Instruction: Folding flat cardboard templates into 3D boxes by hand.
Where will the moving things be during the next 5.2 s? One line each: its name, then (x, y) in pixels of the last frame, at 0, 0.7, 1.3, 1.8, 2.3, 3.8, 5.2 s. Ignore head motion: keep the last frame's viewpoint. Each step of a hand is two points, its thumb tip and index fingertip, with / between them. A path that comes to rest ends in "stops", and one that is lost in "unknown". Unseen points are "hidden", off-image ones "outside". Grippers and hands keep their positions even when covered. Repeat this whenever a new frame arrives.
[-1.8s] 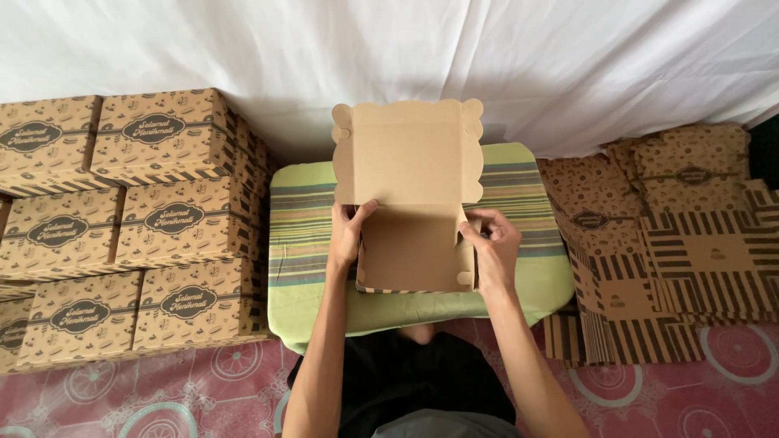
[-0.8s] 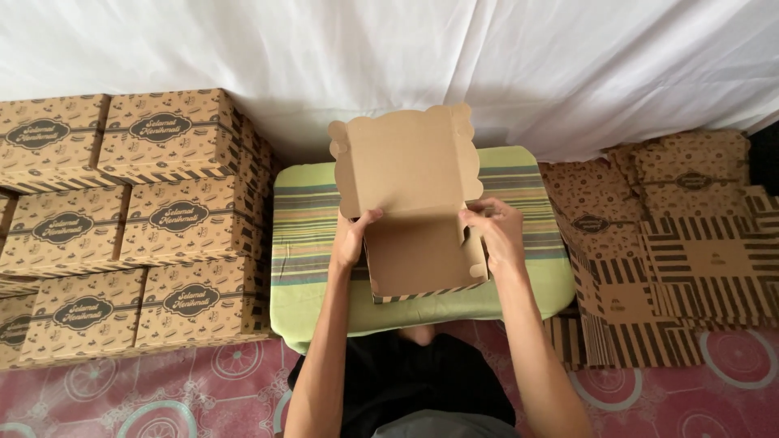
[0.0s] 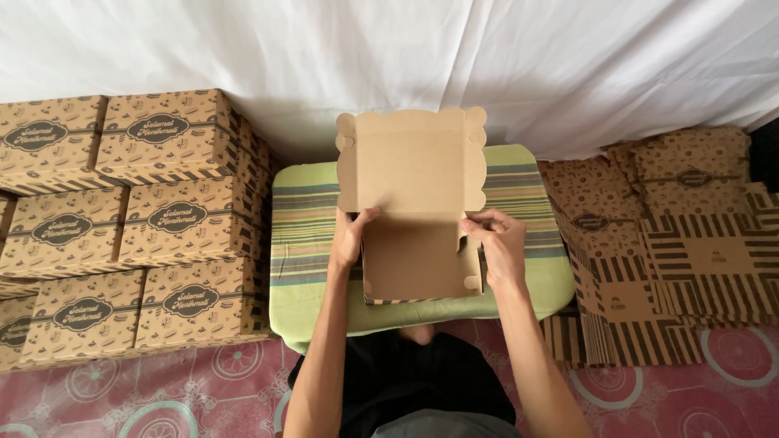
left hand: (386, 209)/(360, 192) (387, 210)/(362, 191) (389, 210)/(362, 193) (387, 210)/(361, 192) (388, 207)/(363, 193) (454, 232)/(462, 228) (449, 235)/(462, 233)
right hand: (458, 225)/(467, 215) (461, 222)/(468, 216) (459, 218)/(465, 219) (456, 217)/(463, 217) (458, 219)/(471, 217) (463, 222)/(466, 215) (475, 221)/(467, 210)

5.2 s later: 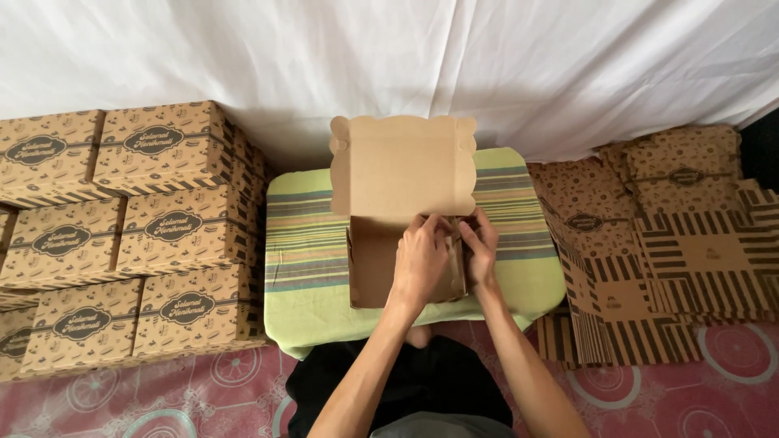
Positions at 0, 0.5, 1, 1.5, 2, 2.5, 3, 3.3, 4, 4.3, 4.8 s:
left hand: (438, 235)/(452, 233) (383, 225)/(382, 212) (338, 233)/(336, 216) (335, 233)/(340, 227) (335, 244)/(336, 226) (350, 247)/(343, 236) (350, 246)/(343, 235) (349, 246)/(343, 236) (350, 247)/(344, 237) (356, 249)/(346, 238) (358, 251)/(347, 240)
right hand: (464, 222)/(456, 211) (450, 221)/(449, 214) (459, 218)/(482, 202) (366, 257)/(345, 221) (365, 266)/(352, 242) (360, 267)/(347, 244) (357, 267)/(342, 242) (359, 269)/(343, 241) (357, 271)/(342, 246) (356, 269)/(342, 243) (353, 237)/(353, 244)

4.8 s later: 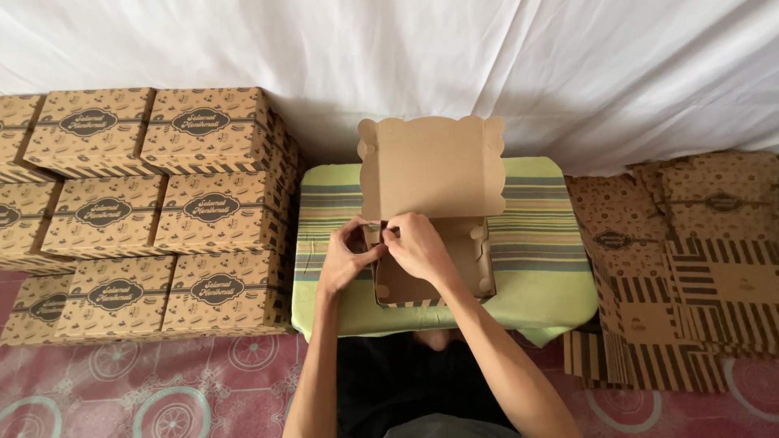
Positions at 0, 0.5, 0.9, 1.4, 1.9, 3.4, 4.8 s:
brown cardboard box with striped sides and scalloped lid: (431, 215) (430, 216) (430, 216) (418, 215) (418, 219) (421, 220) (409, 220)
left hand: (392, 248)/(382, 236) (389, 247)/(374, 243) (388, 248)/(374, 240) (377, 235)/(374, 228) (375, 241)/(370, 231) (377, 249)/(376, 232) (330, 243)/(302, 217)
right hand: (388, 234)/(386, 241) (385, 236)/(387, 245) (388, 232)/(390, 244) (380, 238)/(381, 250) (385, 240)/(390, 256) (377, 243)/(381, 256) (471, 261)/(455, 258)

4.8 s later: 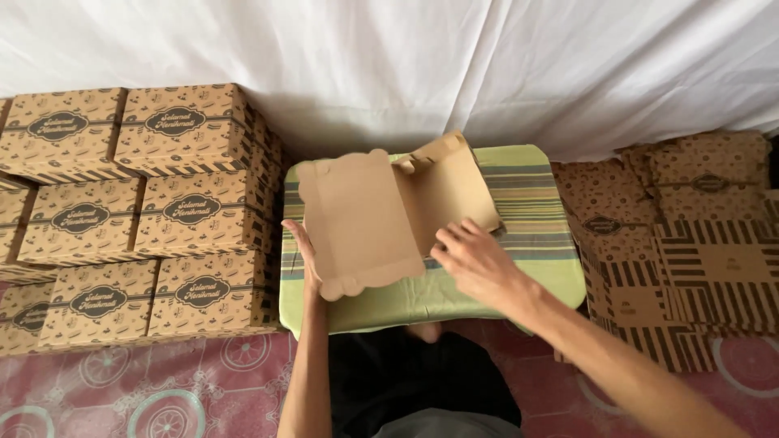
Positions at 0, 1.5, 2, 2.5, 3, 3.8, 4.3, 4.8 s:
brown cardboard box with striped sides and scalloped lid: (397, 215) (418, 210) (421, 212) (423, 214) (423, 213) (418, 211) stops
left hand: (317, 241)/(287, 215) (410, 259)/(404, 241) (457, 266)/(451, 231) (463, 272)/(455, 232) (455, 278)/(455, 234) (463, 280)/(449, 236) (459, 247)/(440, 209) (463, 257)/(444, 218)
right hand: (460, 254)/(444, 252) (446, 274)/(451, 235) (454, 297)/(458, 245) (453, 320)/(467, 272) (451, 254)/(457, 229) (472, 289)/(458, 247) (469, 285)/(458, 248) (467, 284)/(460, 246)

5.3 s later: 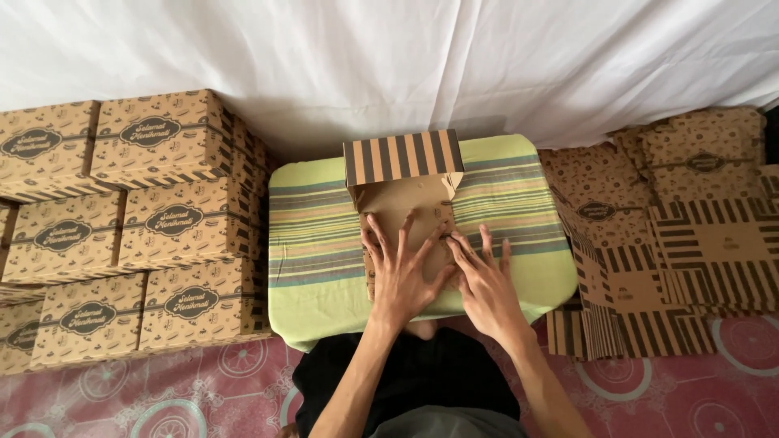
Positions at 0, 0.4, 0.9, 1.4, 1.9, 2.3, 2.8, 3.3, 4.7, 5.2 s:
brown cardboard box with striped sides and scalloped lid: (407, 211) (406, 211) (406, 210) (407, 210) (412, 214) (410, 212) (409, 203) (411, 196) stops
left hand: (458, 270)/(444, 228) (449, 270)/(443, 230) (452, 269)/(440, 230) (428, 260)/(415, 228) (363, 306)/(364, 271) (369, 306)/(360, 269) (377, 281)/(369, 268) (378, 272)/(373, 257) (368, 262)/(352, 231) (369, 263)/(350, 229)
right hand: (465, 279)/(447, 241) (459, 252)/(440, 216) (459, 243)/(436, 209) (442, 254)/(435, 223) (494, 277)/(465, 240) (473, 286)/(466, 246) (463, 272)/(462, 244) (384, 274)/(373, 258) (379, 275)/(366, 259) (374, 277)/(364, 262)

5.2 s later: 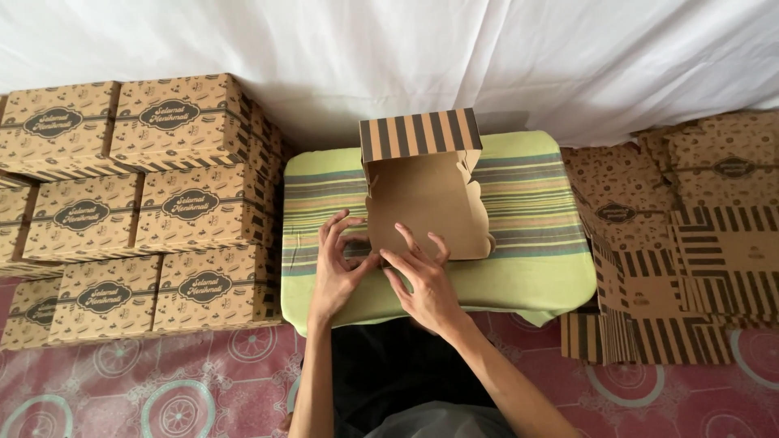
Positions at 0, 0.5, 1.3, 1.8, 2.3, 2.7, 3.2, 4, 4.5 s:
left hand: (381, 255)/(363, 220) (381, 255)/(368, 224) (383, 253)/(384, 246) (384, 257)/(391, 254) (381, 259)/(386, 256) (382, 259)/(390, 265) (387, 249)/(383, 247) (477, 261)/(472, 246) (477, 257)/(476, 252)
right hand: (385, 269)/(377, 253) (397, 264)/(389, 258) (396, 256)/(390, 264) (399, 254)/(393, 262) (400, 254)/(398, 263) (432, 247)/(423, 248) (484, 254)/(484, 236) (479, 254)/(473, 247) (477, 261)/(474, 248)

